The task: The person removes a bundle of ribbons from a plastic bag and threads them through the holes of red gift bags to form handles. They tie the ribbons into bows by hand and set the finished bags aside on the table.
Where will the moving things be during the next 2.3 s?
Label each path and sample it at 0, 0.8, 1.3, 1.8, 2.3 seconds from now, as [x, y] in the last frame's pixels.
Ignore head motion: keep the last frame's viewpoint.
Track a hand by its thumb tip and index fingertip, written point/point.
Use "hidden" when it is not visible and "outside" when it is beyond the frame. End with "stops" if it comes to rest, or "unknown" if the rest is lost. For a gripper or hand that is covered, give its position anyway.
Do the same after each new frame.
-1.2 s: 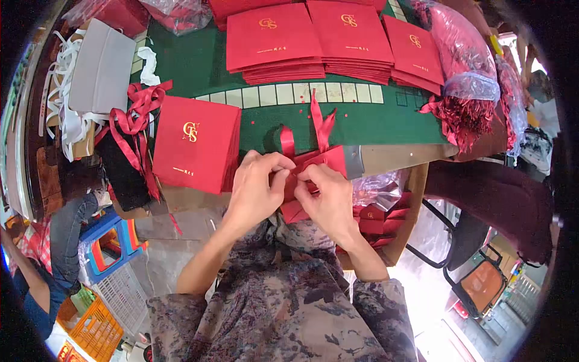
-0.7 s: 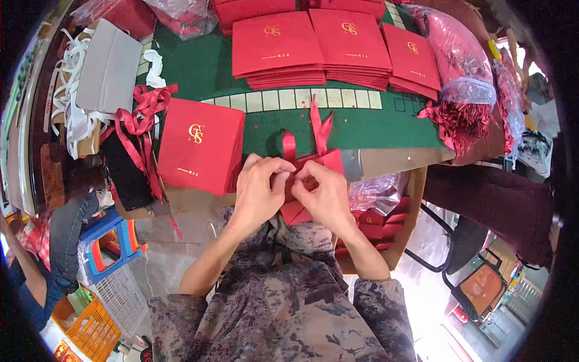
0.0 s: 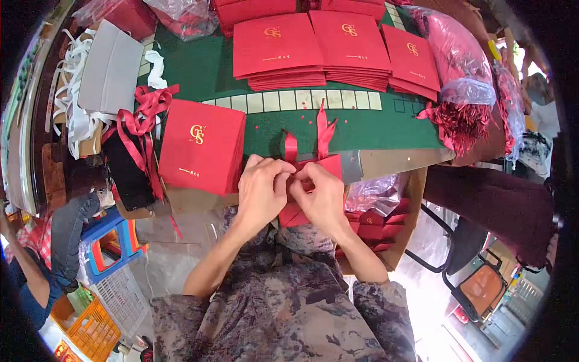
red paper gift bag: [308, 187] [309, 190] [315, 186] [316, 197] [317, 203]
red satin ribbon: [290, 150] [286, 152] [297, 151] [314, 146] [307, 152]
left hand: [284, 174]/[288, 170] [276, 179]/[282, 170] [283, 180]/[291, 170] [291, 185]/[306, 182] [307, 167]/[297, 160]
right hand: [296, 181]/[301, 178] [292, 186]/[298, 183] [297, 180]/[304, 176] [310, 174]/[306, 169] [320, 143]/[319, 143]

